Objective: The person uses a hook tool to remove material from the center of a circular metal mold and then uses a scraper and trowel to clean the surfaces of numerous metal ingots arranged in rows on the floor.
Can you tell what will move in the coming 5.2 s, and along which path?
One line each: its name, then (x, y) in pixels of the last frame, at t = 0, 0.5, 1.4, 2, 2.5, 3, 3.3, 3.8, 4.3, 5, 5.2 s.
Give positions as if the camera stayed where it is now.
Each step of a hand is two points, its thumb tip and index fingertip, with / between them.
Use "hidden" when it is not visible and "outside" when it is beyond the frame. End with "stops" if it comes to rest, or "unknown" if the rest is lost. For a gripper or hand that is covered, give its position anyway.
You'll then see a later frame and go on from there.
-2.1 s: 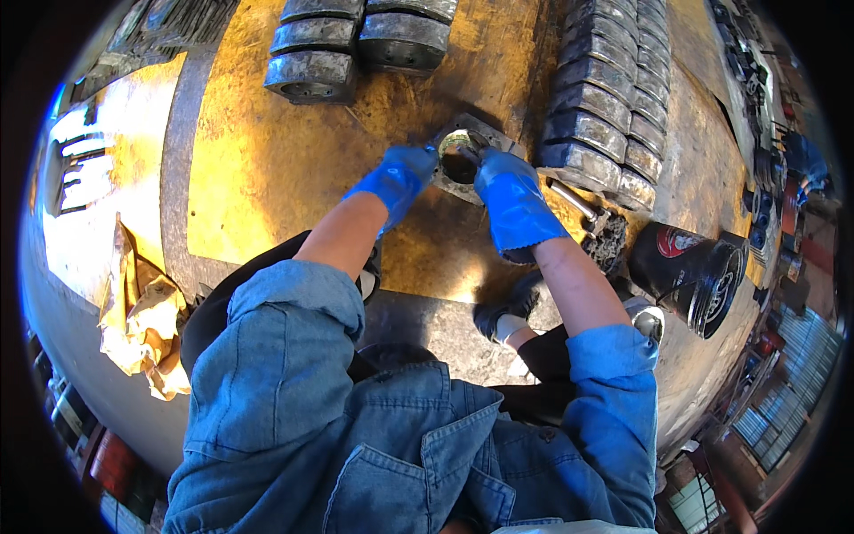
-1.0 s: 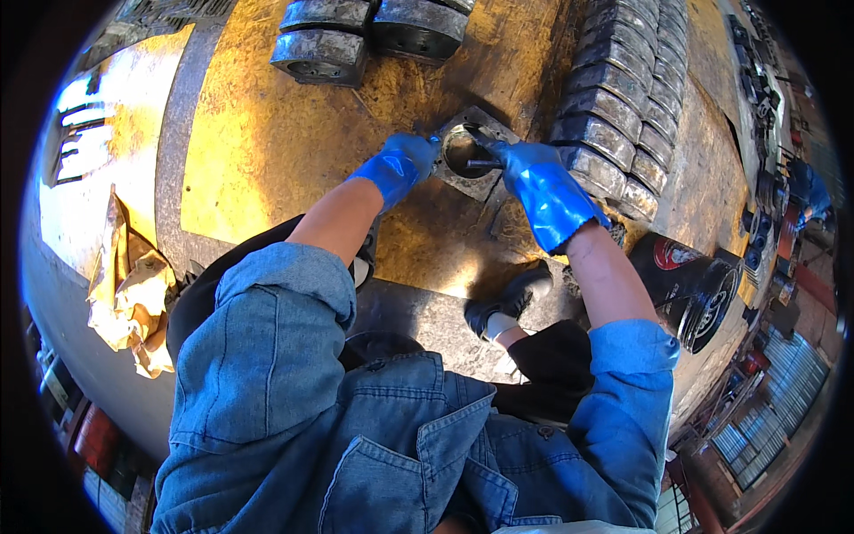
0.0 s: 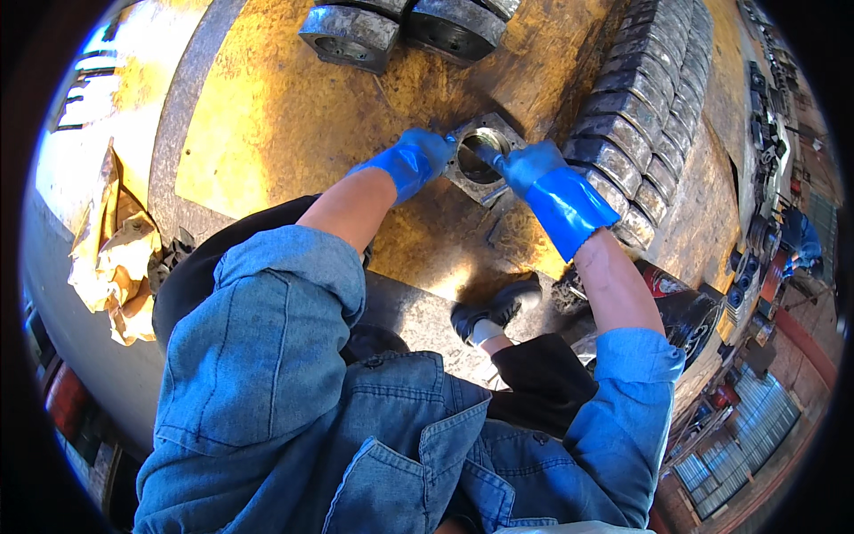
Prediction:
flat scraper blade with T-handle hook tool: (490, 159) (494, 168) (508, 188) (478, 181) (507, 191) (673, 263) (677, 382) (560, 394) (554, 425) (646, 433) (694, 373)
left hand: (449, 153)/(444, 150) (450, 150)/(436, 151) (439, 154)/(438, 147) (436, 162)/(433, 145) (437, 157)/(438, 135) (533, 91)/(539, 43) (461, 33)/outside (409, 47)/(406, 21) (399, 34)/(399, 9) (459, 109)/(468, 90) (456, 161)/(459, 152)
right hand: (502, 167)/(499, 157) (516, 187)/(517, 184) (512, 196)/(501, 197) (474, 200)/(470, 193) (513, 213)/(502, 204) (673, 302)/(665, 286) (668, 400)/(664, 391) (544, 409)/(547, 403) (541, 430)/(547, 423) (623, 463)/(637, 441) (679, 423)/(680, 394)

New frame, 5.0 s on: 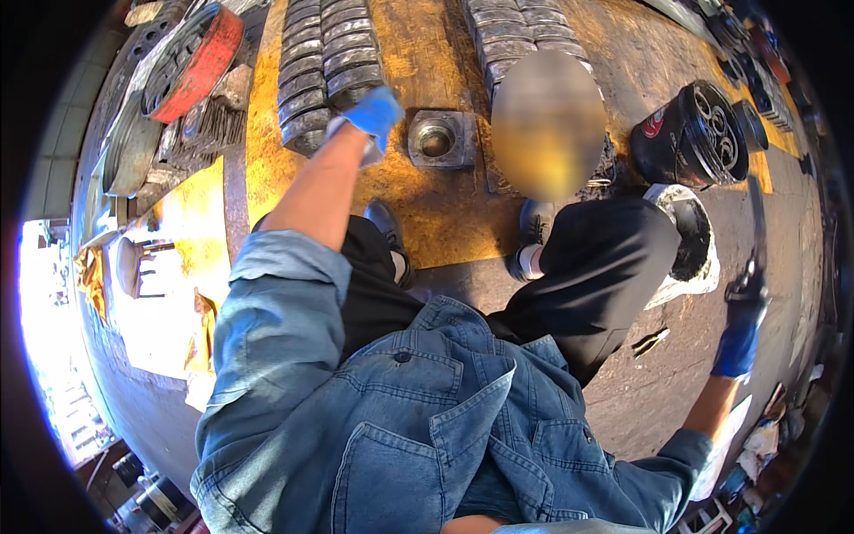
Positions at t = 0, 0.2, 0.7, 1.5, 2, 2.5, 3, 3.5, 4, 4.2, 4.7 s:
flat scraper blade with T-handle hook tool: (757, 240) (690, 110) (455, 138) (449, 116) (431, 129) (425, 148) (446, 125) (445, 142) (449, 145) (453, 135) (445, 125)
left hand: (397, 122)/(397, 110) (428, 154)/(429, 150) (429, 177)/(430, 172) (440, 173)/(441, 172) (440, 177)/(443, 176) (442, 173)/(444, 176) (437, 174)/(441, 174) (431, 176)/(434, 172) stops
right hand: (762, 290)/(758, 259) (732, 159)/(711, 144) (472, 130)/(460, 142) (448, 133)/(455, 133) (439, 130)/(441, 127) (439, 142)/(434, 145) (454, 122)/(453, 124) (454, 152)/(459, 160) (446, 144)/(443, 151) (459, 133)/(455, 143) (439, 128)/(444, 133)

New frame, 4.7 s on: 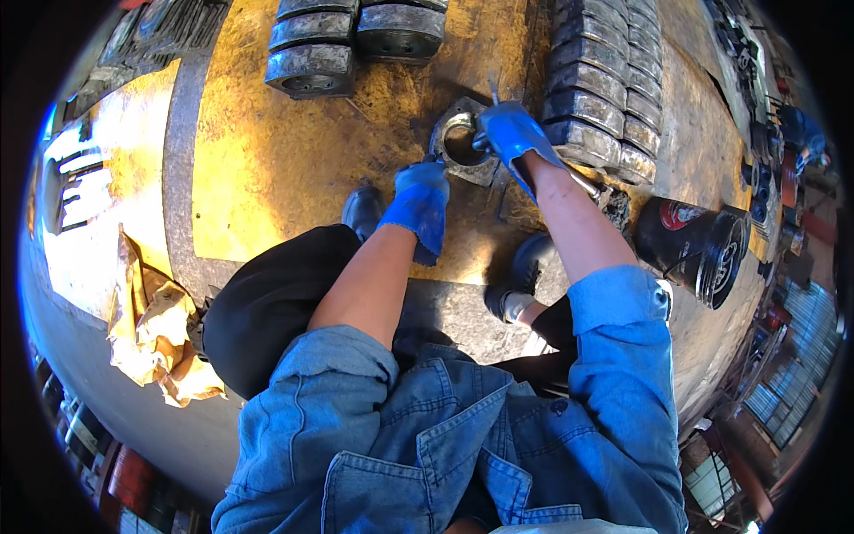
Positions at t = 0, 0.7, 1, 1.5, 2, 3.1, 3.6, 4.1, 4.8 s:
square metal housing with round bore: (466, 142) (474, 141) (474, 142) (477, 141) (481, 138) (471, 146) (434, 68) (404, 60) (418, 60)
flat scraper blade with T-handle hook tool: (486, 127) (479, 146) (496, 130) (486, 159) (488, 160) (672, 165) (690, 157) (681, 156) (659, 154)
left hand: (437, 173)/(437, 167) (446, 173)/(446, 169) (444, 174)/(446, 168) (442, 180)/(445, 173) (444, 171)/(441, 167) (446, 143)/(438, 132) (419, 43)/(414, 36) (427, 97)/(442, 105) (415, 57)/(438, 43)
right hand: (478, 128)/(478, 134) (496, 153)/(483, 145) (516, 140)/(519, 140) (486, 165)/(478, 175) (493, 160)/(489, 161) (712, 212)/(685, 189) (726, 221)/(704, 201) (720, 222)/(696, 196) (688, 181)/(665, 174)

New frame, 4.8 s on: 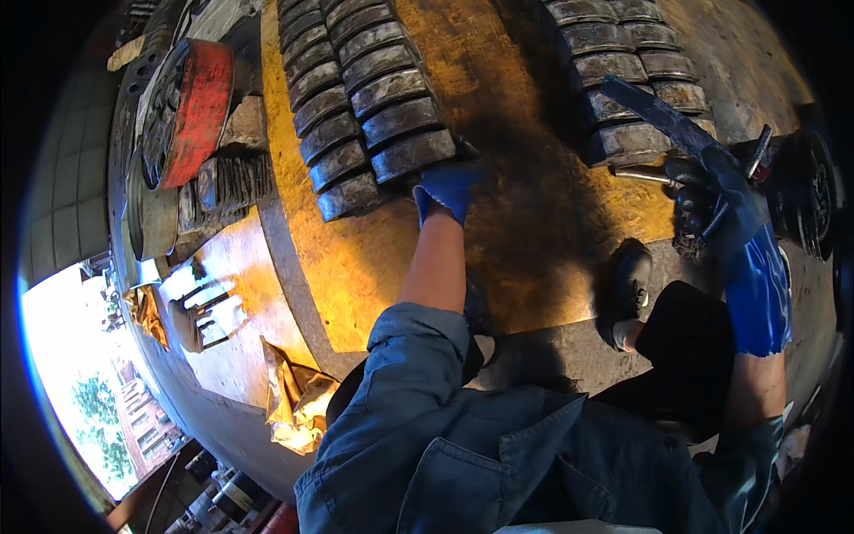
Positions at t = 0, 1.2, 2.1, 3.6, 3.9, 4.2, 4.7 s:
flat scraper blade with T-handle hook tool: (667, 123) (777, 61) (730, 343) (674, 339) (689, 287) (689, 287) hidden
rectangular trowel with wooden handle: hidden hidden (673, 356) (673, 356) (675, 356) (666, 349) (652, 328)
left hand: (411, 156)/(422, 132) (315, 119)/(351, 106) (319, 106)/(356, 100) (302, 133)/(337, 125) (300, 148)/(337, 142) (303, 168)/(346, 166) (282, 167)/(312, 156)
right hand: (705, 147)/(684, 145) (826, 165)/(813, 139) (720, 372)/(724, 357) (680, 364)/(673, 359) (692, 341)/(685, 334) (661, 342)/(675, 335) (655, 352)/(659, 345)

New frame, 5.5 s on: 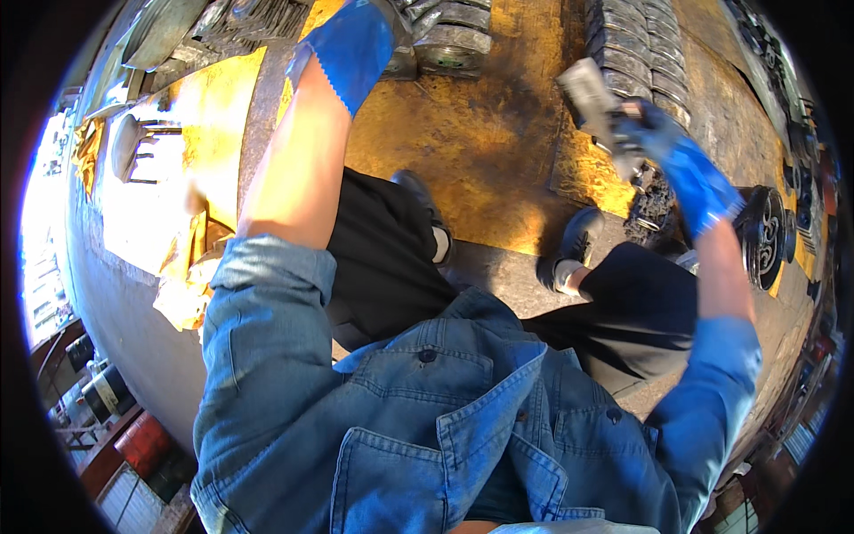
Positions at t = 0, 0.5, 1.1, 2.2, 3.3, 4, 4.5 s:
rectangular trowel with wooden handle: (600, 113) (422, 163) (519, 125) (561, 101) (583, 87) (588, 75) (563, 64)
left hand: outside outside outside (473, 5)/outside (474, 4)/outside stops
right hand: (621, 133)/(620, 118) (427, 168)/(430, 164) (521, 126)/(521, 125) (559, 105)/(558, 115) (571, 112)/(579, 113) (569, 100)/(574, 100) (552, 88)/(557, 82)

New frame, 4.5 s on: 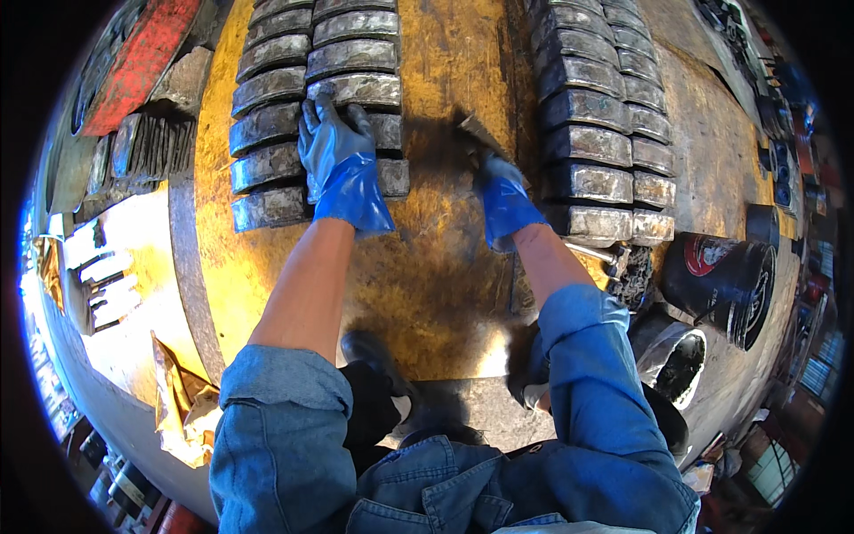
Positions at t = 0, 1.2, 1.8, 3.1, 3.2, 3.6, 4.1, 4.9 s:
rectangular trowel with wooden handle: (488, 144) (522, 72) (463, 59) (464, 149) (475, 172) (428, 265) (418, 288) (583, 236)
left hand: (353, 109)/(318, 93) (347, 112)/(312, 97) (347, 111)/(315, 96) (336, 115)/(299, 101) (361, 102)/(327, 85) (343, 114)/(307, 100) (342, 109)/(306, 93) (465, 197)/(476, 205)
right hand: (479, 169)/(484, 156) (492, 111)/(503, 105) (469, 68)/(464, 55) (474, 163)/(473, 154) (477, 182)/(475, 173) (431, 287)/(429, 267) (410, 295)/(404, 289) (592, 213)/(565, 222)

